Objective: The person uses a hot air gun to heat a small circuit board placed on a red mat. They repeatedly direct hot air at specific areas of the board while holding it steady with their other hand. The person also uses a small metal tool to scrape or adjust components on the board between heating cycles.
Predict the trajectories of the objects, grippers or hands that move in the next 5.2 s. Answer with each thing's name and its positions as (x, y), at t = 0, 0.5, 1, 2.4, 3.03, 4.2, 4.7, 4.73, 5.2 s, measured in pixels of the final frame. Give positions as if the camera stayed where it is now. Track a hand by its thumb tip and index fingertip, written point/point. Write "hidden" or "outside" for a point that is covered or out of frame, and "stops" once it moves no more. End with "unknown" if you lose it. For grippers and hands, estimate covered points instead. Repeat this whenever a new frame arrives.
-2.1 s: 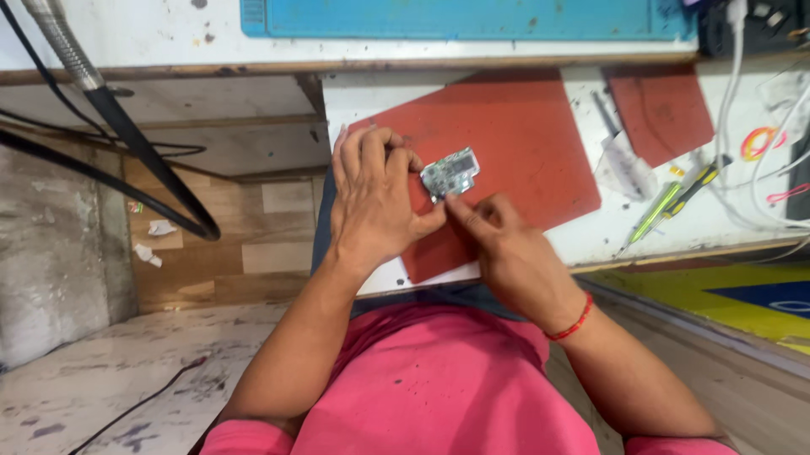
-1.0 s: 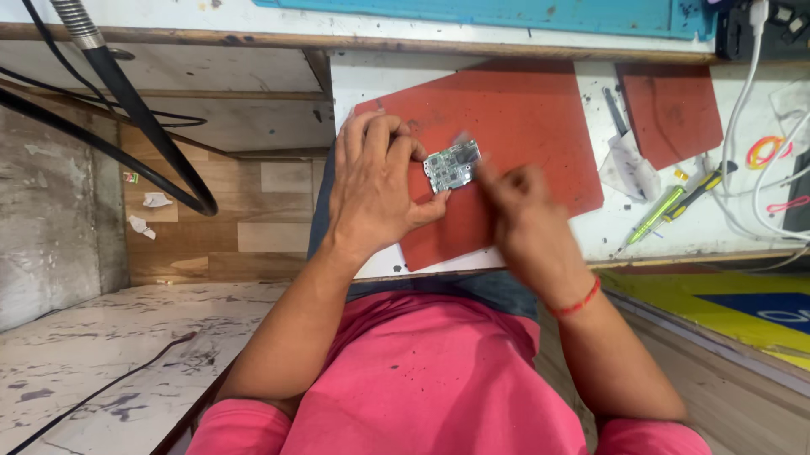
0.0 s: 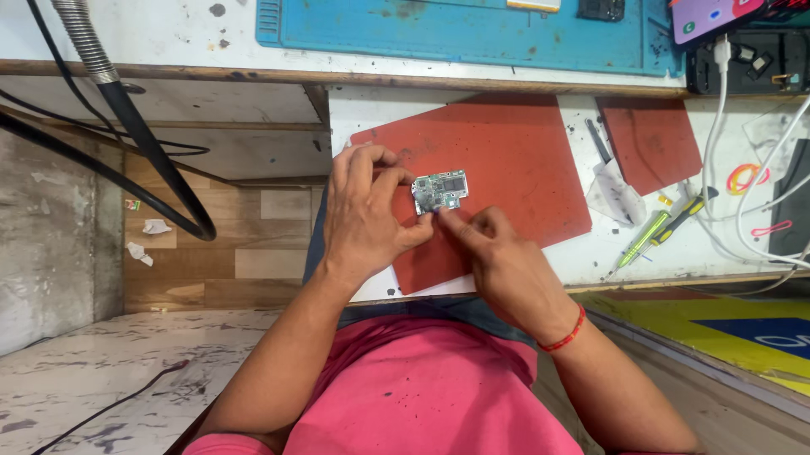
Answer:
small circuit board: (439, 191) (433, 194) (429, 199) (425, 200) (427, 199) (414, 186) stops
purple toothbrush: (439, 210) (449, 177) (453, 187) (452, 182) (454, 182) (531, 172) stops
black hot air gun with hose: (84, 35) (84, 35) (84, 35) (84, 35) (84, 35) hidden (228, 125) (232, 127) (392, 248)
right hand: (488, 238)/(457, 199) (477, 231)/(448, 193) (487, 238)/(455, 201) (485, 237)/(454, 198) (484, 237)/(452, 197) (520, 214)/(539, 181) (472, 219)/(517, 177) (467, 219)/(514, 176) (446, 244)/(462, 204)

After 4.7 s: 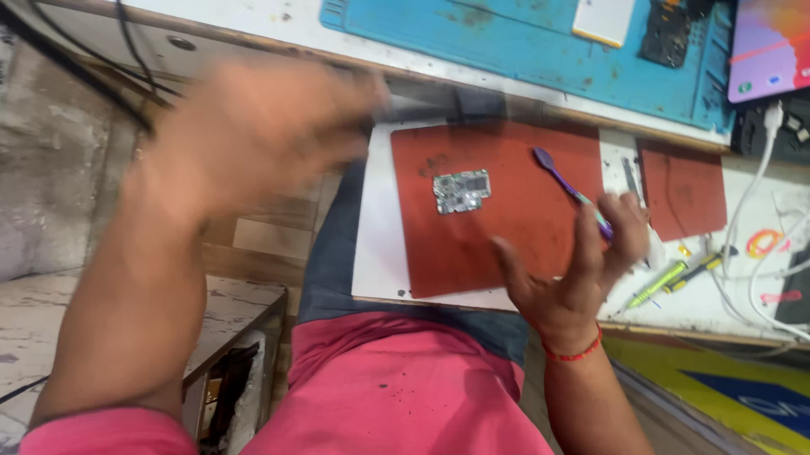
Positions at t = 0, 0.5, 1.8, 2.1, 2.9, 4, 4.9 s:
black hot air gun with hose: (380, 107) (446, 248) (369, 235) (372, 238) (371, 234) stops
left hand: (364, 175)/(392, 141) (452, 304)/(418, 227) (391, 224)/(387, 210) (400, 223)/(397, 208) (402, 224)/(396, 207) (405, 219)/(399, 200) (405, 229)/(400, 211)
right hand: (505, 235)/(565, 203) (474, 255)/(501, 219) (481, 215)/(474, 183) (479, 214)/(475, 181) (489, 208)/(481, 176) stops

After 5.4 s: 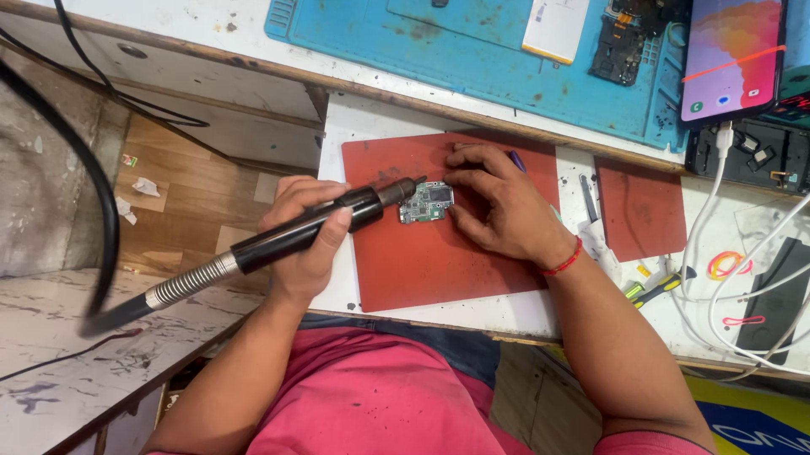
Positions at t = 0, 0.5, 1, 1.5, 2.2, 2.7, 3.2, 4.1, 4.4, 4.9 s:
black hot air gun with hose: (308, 230) (302, 237) (314, 238) (317, 246) (312, 240) (319, 252) (318, 251) (321, 262) (316, 250) (309, 234)
left hand: (354, 225)/(345, 204) (347, 227)/(342, 205) (353, 225)/(347, 206) (355, 230)/(352, 212) (353, 226)/(349, 209) (355, 236)/(350, 214) (358, 236)/(355, 215) (361, 249)/(360, 227) (359, 242)/(356, 221) (352, 230)/(348, 211)

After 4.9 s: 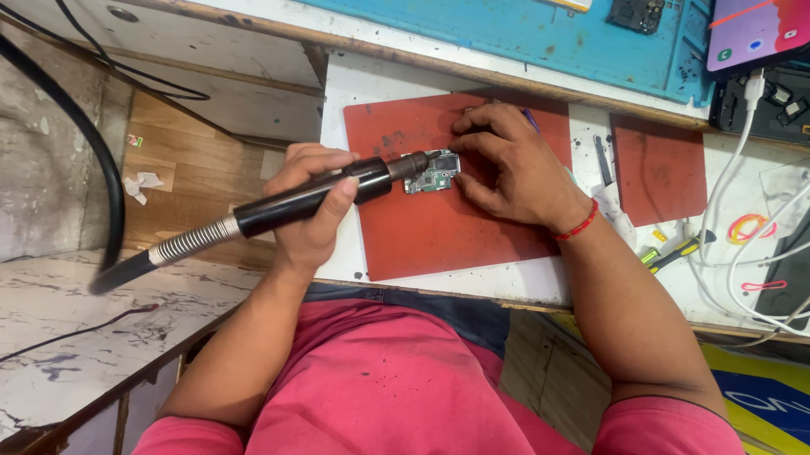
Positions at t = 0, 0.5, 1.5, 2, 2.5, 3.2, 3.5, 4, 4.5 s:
small circuit board: (432, 172) (430, 169) (428, 171) (427, 164) (425, 158) (396, 175) stops
black hot air gun with hose: (314, 198) (319, 208) (316, 207) (312, 210) (295, 224) (339, 229) (368, 207) (223, 104) outside
left hand: (359, 193)/(353, 173) (362, 194)/(356, 175) (365, 197)/(355, 175) (358, 193)/(351, 175) (338, 206)/(328, 183) (381, 224)/(365, 193) (304, 221)/(313, 194) unknown
right hand: (461, 180)/(454, 147) (462, 180)/(454, 148) (462, 178)/(454, 147) (464, 173)/(457, 143) (462, 171)/(458, 140) (419, 219)/(414, 147) (419, 212)/(415, 155) (441, 194)/(477, 122) (456, 208)/(479, 137)

